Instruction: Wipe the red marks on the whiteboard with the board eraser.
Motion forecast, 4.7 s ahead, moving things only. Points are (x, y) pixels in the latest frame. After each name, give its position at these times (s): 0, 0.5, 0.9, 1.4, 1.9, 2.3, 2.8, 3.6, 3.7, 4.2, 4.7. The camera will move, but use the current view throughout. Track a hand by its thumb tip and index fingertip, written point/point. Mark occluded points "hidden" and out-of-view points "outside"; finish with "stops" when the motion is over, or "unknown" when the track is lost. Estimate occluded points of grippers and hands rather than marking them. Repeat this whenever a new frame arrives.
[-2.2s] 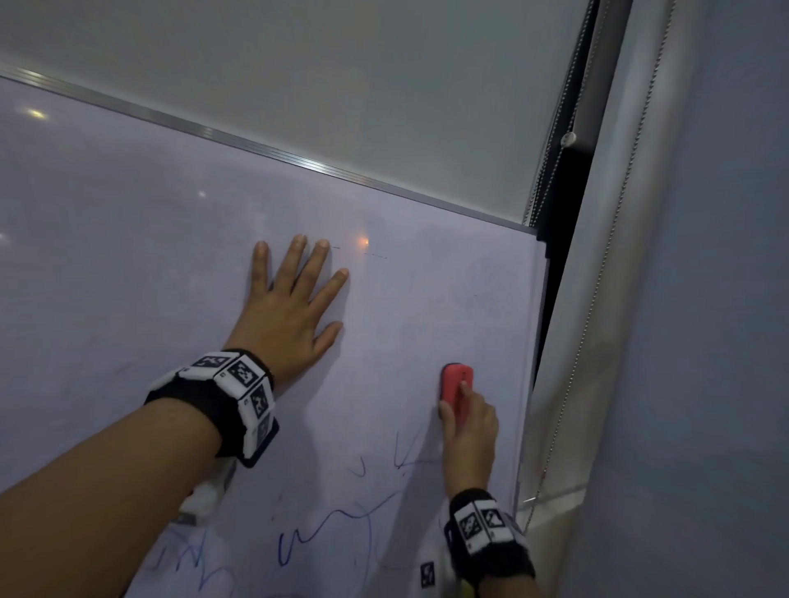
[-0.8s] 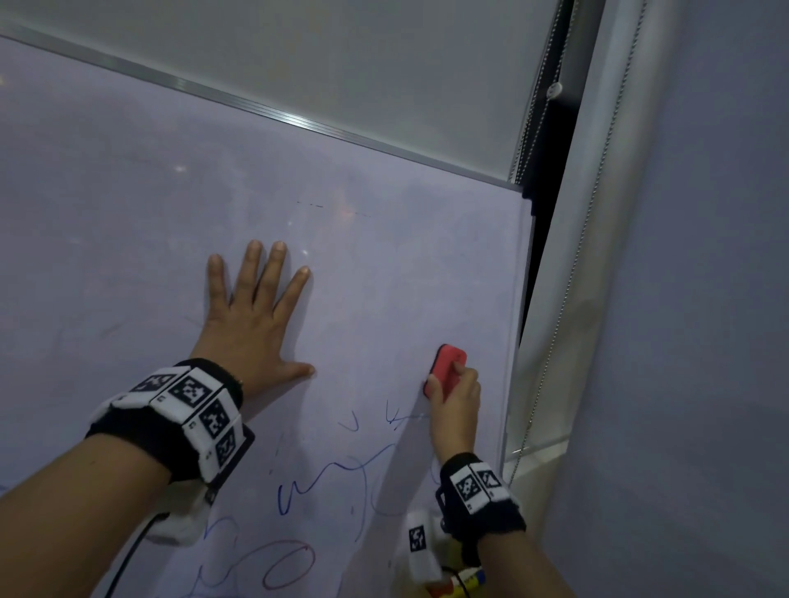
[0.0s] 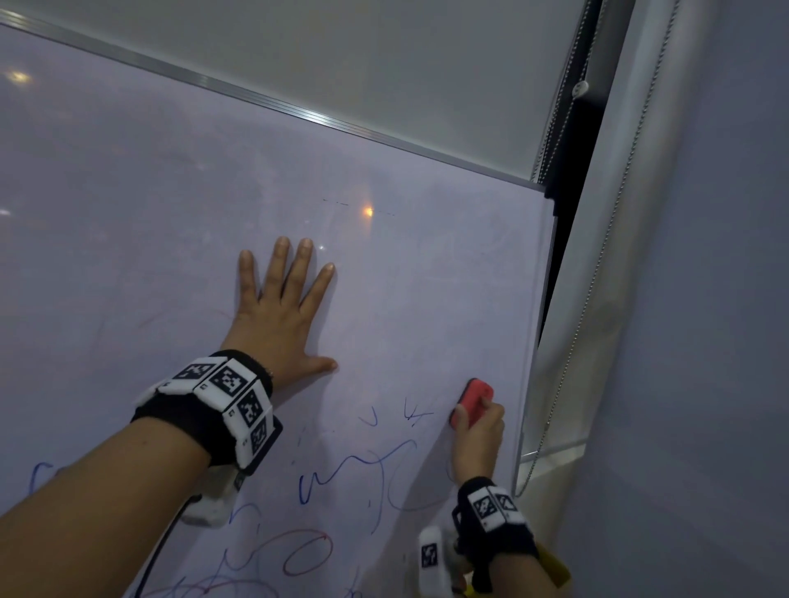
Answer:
red board eraser: (472, 402) (440, 406) (396, 410) (355, 432) (465, 415) (482, 424) (499, 464) (427, 432) (457, 456) (449, 457) (450, 478)
left hand: (344, 364)/(326, 255) (350, 352)/(311, 245) (347, 354)/(313, 248) (346, 357)/(315, 249) (348, 354)/(315, 250) (328, 374)/(316, 265) (340, 364)/(320, 254) (349, 357)/(319, 246) (349, 357)/(318, 247) stops
right hand: (462, 407)/(482, 402) (422, 414)/(445, 406) (381, 420)/(397, 412) (346, 446)/(355, 433) (459, 428)/(475, 408) (475, 439)/(489, 423) (491, 468)/(508, 463) (418, 449)/(435, 428) (446, 467)/(462, 455) (437, 471)/(453, 454) (440, 489)/(456, 483)

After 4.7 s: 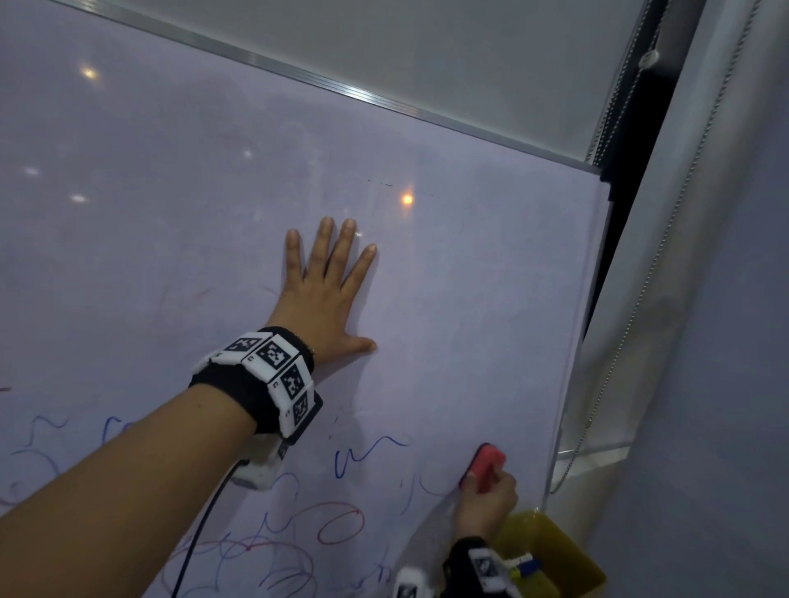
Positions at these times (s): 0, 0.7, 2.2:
red board eraser: (483, 467) (519, 475) (410, 391)
left hand: (388, 334)/(356, 225) (387, 335)/(358, 230) (158, 277)/(119, 141)
right hand: (473, 477)/(489, 472) (512, 464)/(516, 477) (397, 410)/(416, 395)

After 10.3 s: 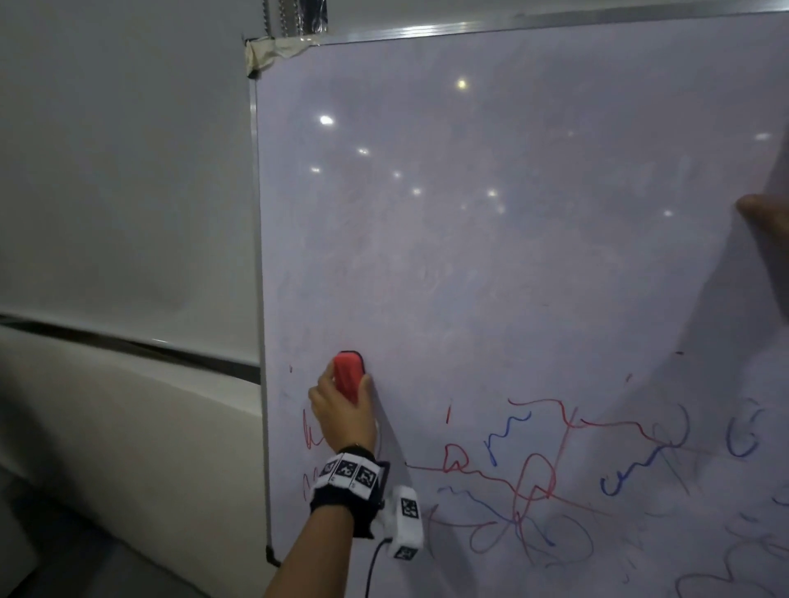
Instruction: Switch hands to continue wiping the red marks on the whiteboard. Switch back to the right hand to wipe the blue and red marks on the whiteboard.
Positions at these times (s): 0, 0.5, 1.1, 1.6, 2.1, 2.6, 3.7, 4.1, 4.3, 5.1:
red board eraser: hidden (566, 379) (656, 458) (673, 370) (726, 326) (674, 355) (539, 489) (552, 412) (527, 433) (541, 341)

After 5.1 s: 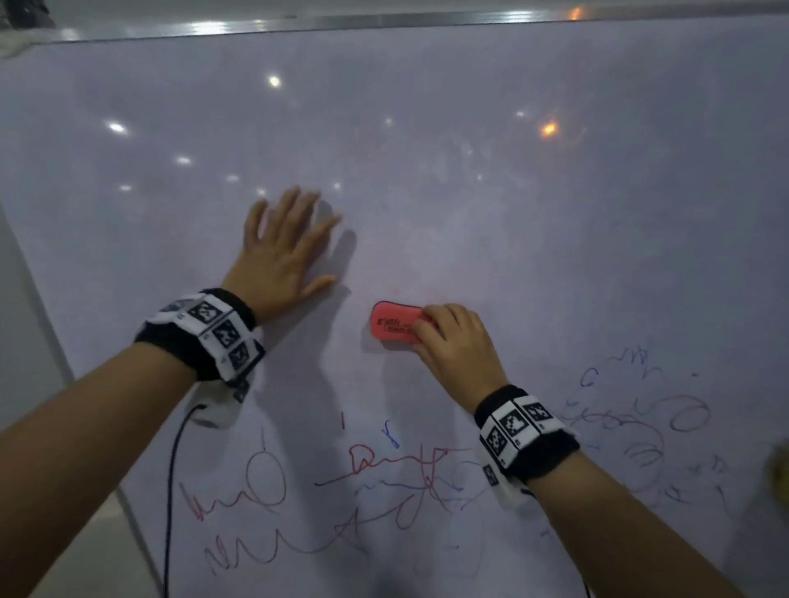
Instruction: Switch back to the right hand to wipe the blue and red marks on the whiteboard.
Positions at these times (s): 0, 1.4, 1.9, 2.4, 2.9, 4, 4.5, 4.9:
red board eraser: (402, 323) (479, 375) (470, 435) (395, 467) (418, 460) (346, 471) (367, 441) (324, 460)
left hand: (343, 273)/(332, 214) (393, 278)/(392, 224) (394, 278)/(393, 226) (346, 292)/(358, 248) (334, 300)/(347, 256) (332, 300)/(344, 258) (294, 307)/(303, 267) (294, 308)/(303, 269)
right hand: (418, 344)/(418, 326) (464, 378)/(477, 377) (455, 453)/(452, 437) (406, 480)/(395, 460) (419, 466)/(415, 453) (361, 471)/(335, 467) (386, 451)/(353, 435) (348, 474)/(307, 461)

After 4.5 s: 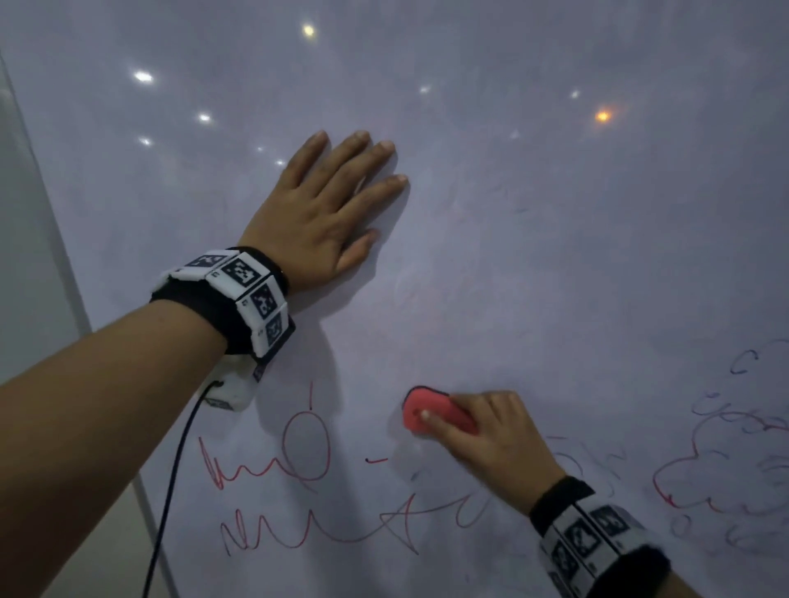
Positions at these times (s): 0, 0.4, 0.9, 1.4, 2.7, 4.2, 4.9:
red board eraser: (438, 413) (380, 431) (380, 392) (386, 316) (290, 468) (282, 539) (216, 504)
left hand: (377, 218)/(398, 162) (376, 220)/(397, 163) (375, 219)/(398, 166) (293, 208)/(310, 152) (45, 200)/(72, 224) (53, 205)/(72, 226) (52, 205)/(74, 223)
right hand: (457, 428)/(426, 402) (406, 452)/(362, 429) (403, 409)/(366, 377) (392, 346)/(372, 306) (316, 470)/(274, 465) (311, 533)/(271, 537) (246, 516)/(201, 510)

